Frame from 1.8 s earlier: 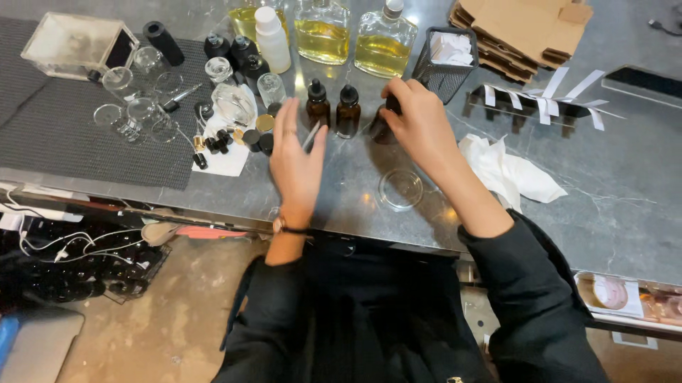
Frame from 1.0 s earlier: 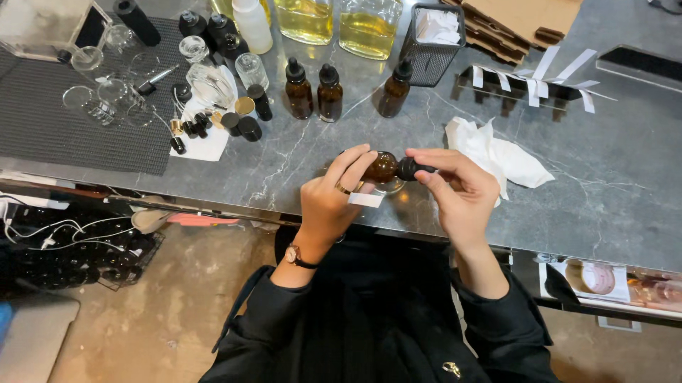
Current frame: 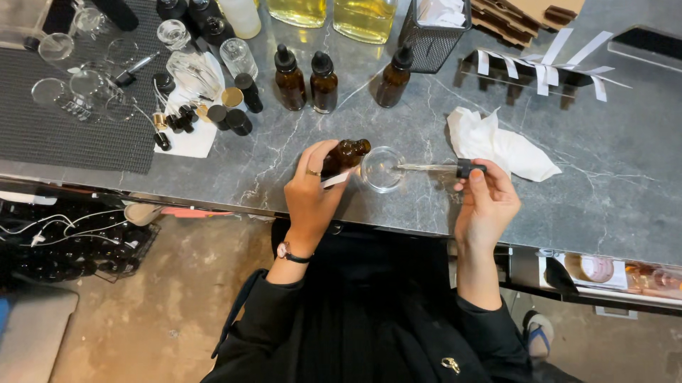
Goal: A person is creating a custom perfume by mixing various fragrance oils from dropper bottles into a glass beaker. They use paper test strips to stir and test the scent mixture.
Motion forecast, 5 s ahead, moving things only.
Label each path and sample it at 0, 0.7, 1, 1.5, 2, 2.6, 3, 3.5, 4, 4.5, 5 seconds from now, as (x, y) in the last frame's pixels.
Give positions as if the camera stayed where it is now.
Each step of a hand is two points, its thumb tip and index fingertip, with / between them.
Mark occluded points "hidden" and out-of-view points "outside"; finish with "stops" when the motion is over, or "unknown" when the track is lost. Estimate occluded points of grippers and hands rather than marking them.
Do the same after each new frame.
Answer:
amber glass bottle: (343, 156) (344, 157) (349, 157) (352, 128) (364, 110) (360, 112) (356, 110) (356, 111) (360, 112) (361, 109) (359, 87)
black-capped glass dropper: (459, 168) (456, 165) (450, 149) (370, 113) (401, 86) (445, 142) (440, 141) (441, 141) (464, 100) (373, 86) (362, 63)
white paper test strip: (337, 179) (337, 182) (339, 182) (352, 137) (358, 116) (357, 123) (353, 123) (353, 124) (356, 127) (354, 120) (368, 102)
left hand: (354, 166)/(337, 142) (354, 166)/(338, 143) (353, 168)/(341, 145) (365, 143)/(350, 113) (372, 131)/(358, 102) (370, 129)/(352, 101) (366, 126)/(348, 100) (366, 128)/(348, 100) (368, 130)/(353, 100) (372, 123)/(356, 91) (366, 107)/(344, 74)
right hand: (476, 169)/(478, 162) (473, 164)/(474, 160) (470, 148)/(470, 141) (378, 115)/(377, 96) (401, 83)/(399, 77) (462, 135)/(458, 131) (458, 136)/(456, 131) (456, 135)/(456, 130) (487, 95)/(483, 90) (386, 100)/(389, 75) (431, 186)/(425, 178)

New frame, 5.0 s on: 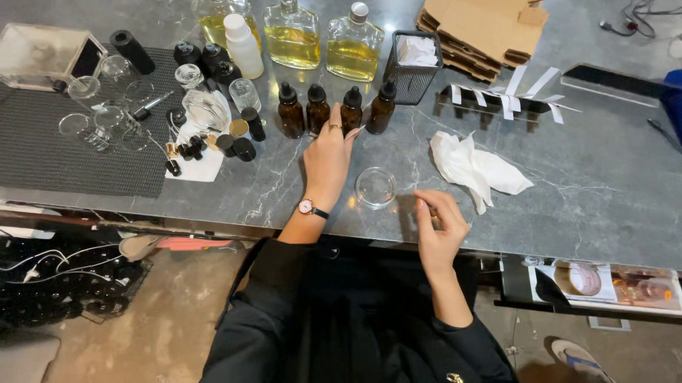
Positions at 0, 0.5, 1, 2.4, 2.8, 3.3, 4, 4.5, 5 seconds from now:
clear glass beaker: (375, 187) (375, 187) (375, 187) (367, 189) (367, 188) (368, 192) (367, 197) stops
white paper test strip: (359, 130) (358, 126) (373, 195) (389, 193) (389, 194) (388, 186) (384, 190) (390, 200) (398, 197)
left hand: (357, 134)/(338, 107) (357, 131)/(338, 109) (383, 197)/(372, 165) (383, 215)/(364, 164) (381, 214)/(360, 162) (381, 219)/(365, 171) (382, 222)/(367, 173) (382, 227)/(366, 176) (381, 229)/(365, 178)
right hand: (419, 199)/(413, 192) (421, 200)/(416, 194) (387, 193)/(385, 177) (403, 201)/(390, 195) (403, 205)/(389, 199) (409, 198)/(393, 189) (408, 199)/(392, 193) (406, 209)/(393, 207) (414, 205)/(402, 204)

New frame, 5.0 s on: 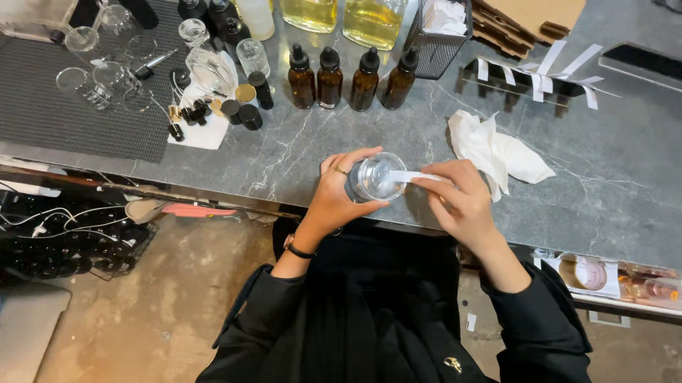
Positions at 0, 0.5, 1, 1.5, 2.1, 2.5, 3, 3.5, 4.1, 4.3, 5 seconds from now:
white paper test strip: (409, 177) (397, 172) (393, 177) (393, 181) (393, 168) (396, 168) (388, 178) (414, 185) (538, 31) (527, 42) (507, 39)
left hand: (388, 209)/(376, 153) (391, 209)/(378, 154) (388, 209)/(373, 154) (388, 206)/(372, 152) (388, 206)/(371, 154) (389, 206)/(372, 154) (390, 204)/(372, 151) (389, 203)/(372, 150) (386, 198)/(374, 146) stops
right hand: (425, 186)/(412, 184) (420, 184)/(408, 180) (418, 190)/(405, 183) (415, 197)/(401, 188) (416, 191)/(405, 181) (418, 191)/(406, 183) (410, 194)/(401, 187) (420, 187)/(412, 173) (541, 35)/(542, 27) (526, 47)/(528, 45) (507, 42)/(506, 41)

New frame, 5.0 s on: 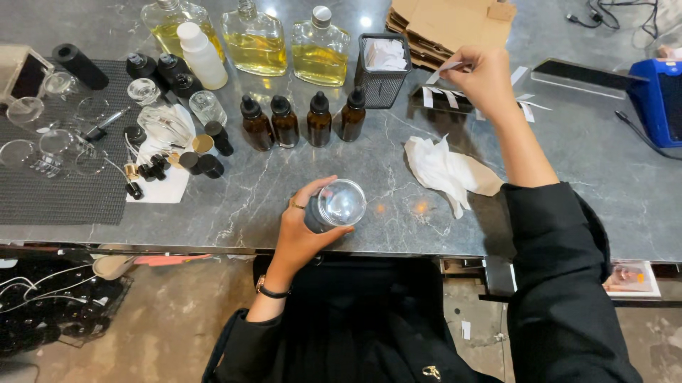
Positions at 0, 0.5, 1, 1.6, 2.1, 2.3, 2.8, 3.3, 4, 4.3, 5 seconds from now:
clear glass beaker: (338, 204) (337, 205) (337, 205) (335, 205) (334, 208) (334, 207) (331, 210) (322, 227) (315, 211) (315, 219) (322, 212)
white paper test strip: (443, 71) (432, 77) (433, 79) (427, 68) (428, 70) stops
crumpled white tissue: (450, 172) (450, 172) (450, 172) (450, 172) (450, 172) (450, 172) (408, 181) (319, 221) (342, 228) (338, 215) (344, 238)
left hand: (351, 230)/(333, 181) (351, 231)/(332, 182) (351, 230)/(332, 183) (349, 231)/(331, 184) (349, 233)/(330, 184) (349, 232)/(332, 183) (351, 234)/(324, 186) (337, 244)/(322, 195) (336, 240)/(321, 182) (342, 247)/(327, 190) (342, 239)/(320, 185)
right hand: (444, 73)/(443, 73) (428, 84)/(432, 84) (433, 86)/(433, 85) (425, 87)/(438, 89) (424, 91)/(437, 84) (453, 90)/(461, 68) (421, 193)/(411, 187) (343, 219)/(317, 215) (357, 214)/(342, 220) (353, 198)/(340, 208) (359, 220)/(342, 225)

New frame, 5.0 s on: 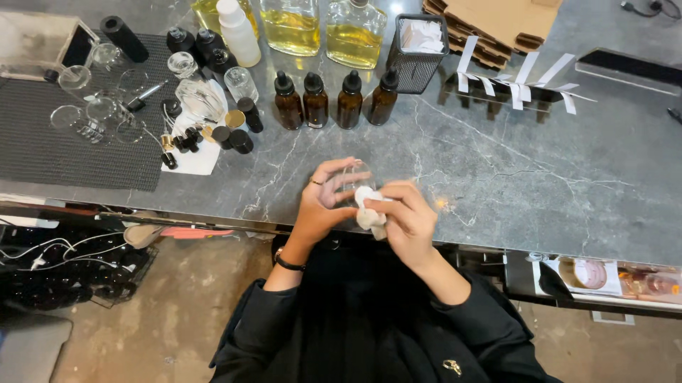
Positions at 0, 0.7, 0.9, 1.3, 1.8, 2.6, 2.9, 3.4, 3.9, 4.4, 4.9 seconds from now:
clear glass beaker: (347, 186) (349, 196) (348, 194) (345, 195) (343, 188) (350, 193) (337, 189) (337, 195) (339, 193) (353, 188) (368, 180)
crumpled white tissue: (370, 211) (364, 168) (373, 172) (351, 156) (389, 191) (384, 192) (351, 197) (351, 166) (353, 169) (480, 164) (496, 186)
left hand: (366, 215)/(347, 159) (371, 228)/(359, 171) (371, 231)/(358, 170) (369, 226)/(354, 172) (366, 215)/(343, 162) (369, 217)/(353, 165) (363, 215)/(350, 165) (364, 222)/(347, 167) (365, 224)/(350, 172) (376, 206)/(342, 166) (387, 200)/(365, 153)
right hand: (384, 196)/(368, 199) (381, 172)/(371, 178) (383, 183)/(378, 187) (372, 179)/(369, 177) (396, 184)/(397, 172) (406, 178)/(414, 166) (375, 215)/(385, 188) (365, 203)/(355, 192) (368, 198)/(353, 190) (493, 182)/(472, 167) (440, 45)/(439, 32)

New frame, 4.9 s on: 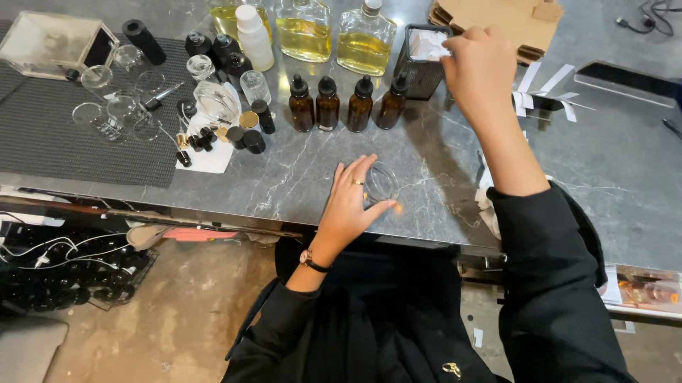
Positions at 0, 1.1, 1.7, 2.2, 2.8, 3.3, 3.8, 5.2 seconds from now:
amber glass bottle: (390, 109) (388, 113) (361, 169) (362, 201) (363, 203) (368, 201) (366, 195) (352, 187)
black-capped glass dropper: (400, 84) (398, 88) (392, 148) (402, 186) (396, 187) (423, 178) (450, 171) (439, 161)
left hand: (395, 203)/(374, 157) (389, 200)/(372, 159) (386, 194)/(344, 144) (371, 208)/(375, 185) (368, 202)/(375, 193) (379, 210)/(379, 191) (381, 207)/(368, 182) (370, 194)/(348, 174)
right hand: (447, 57)/(446, 45) (389, 107)/(389, 87) (376, 157)/(378, 135) (391, 198)/(384, 193) (400, 181)/(398, 177) (430, 174)/(433, 162) (470, 171)/(475, 165) (459, 159)/(465, 153)

